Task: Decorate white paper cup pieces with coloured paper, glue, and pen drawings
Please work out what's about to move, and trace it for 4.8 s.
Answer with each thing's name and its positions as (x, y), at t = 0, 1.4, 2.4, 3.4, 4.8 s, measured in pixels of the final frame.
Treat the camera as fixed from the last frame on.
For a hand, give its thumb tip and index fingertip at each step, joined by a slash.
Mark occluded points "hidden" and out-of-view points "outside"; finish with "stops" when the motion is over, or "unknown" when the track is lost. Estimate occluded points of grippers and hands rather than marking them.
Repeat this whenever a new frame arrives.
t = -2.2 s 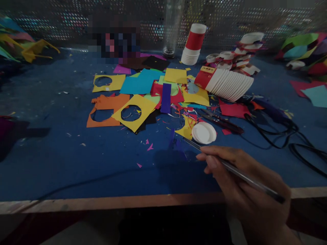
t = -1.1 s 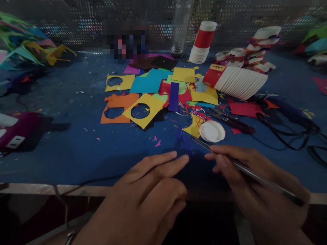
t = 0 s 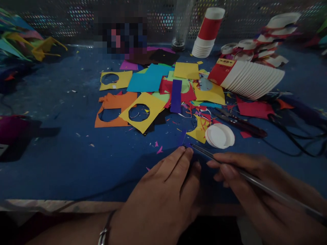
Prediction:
clear pen with black end: (255, 181) (250, 177) (252, 181) (249, 181) (247, 182)
right hand: (225, 168)/(215, 164) (224, 171)/(213, 162) (231, 178)/(214, 164) (226, 172)/(214, 163) (225, 174)/(211, 165)

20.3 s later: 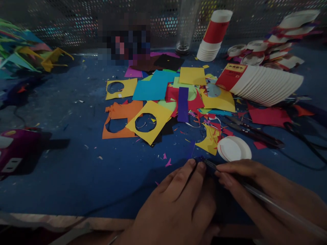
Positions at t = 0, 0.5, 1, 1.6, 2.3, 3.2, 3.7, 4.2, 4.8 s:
translucent pen with grey grip: (263, 197) (263, 195) (263, 196) (262, 192) (274, 202) (306, 226) outside (273, 137) (257, 144)
small dark purple paper piece: (201, 159) (201, 160) (201, 160) (202, 160) (200, 160) (208, 172) hidden hidden hidden
left hand: (219, 222)/(212, 180) (219, 221)/(213, 180) (220, 222)/(212, 180) (221, 223)/(211, 182) (220, 227)/(211, 185) (201, 205)/(204, 186) (163, 145)/(162, 147) (175, 91)/(174, 93) (198, 151)/(197, 146)
right hand: (224, 176)/(215, 174) (226, 179)/(217, 174) (229, 177)/(219, 177) (229, 178)/(220, 173) (237, 185)/(228, 175) (258, 199)/(241, 184) (291, 160)/(268, 144) (257, 124)/(234, 119) (260, 127)/(232, 122)

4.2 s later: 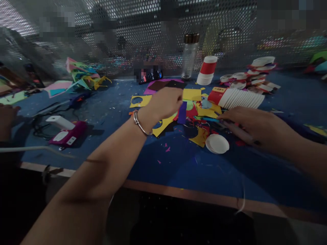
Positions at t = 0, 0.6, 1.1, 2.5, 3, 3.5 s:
translucent pen with grey grip: (239, 131) (233, 138) (230, 137) stops
black paper piece: (169, 127) (169, 127) (169, 127) (169, 127) (169, 127) (171, 118)
left hand: (176, 102)/(176, 104) (189, 140)/(189, 138) (188, 130)/(189, 129) (167, 127)/(164, 123) (167, 128)/(165, 123) (169, 119)/(173, 118)
right hand: (227, 122)/(216, 121) (231, 125)/(217, 125) (231, 123)/(224, 122) (233, 128)/(231, 129) (235, 127)/(229, 127) (239, 131)/(233, 131)

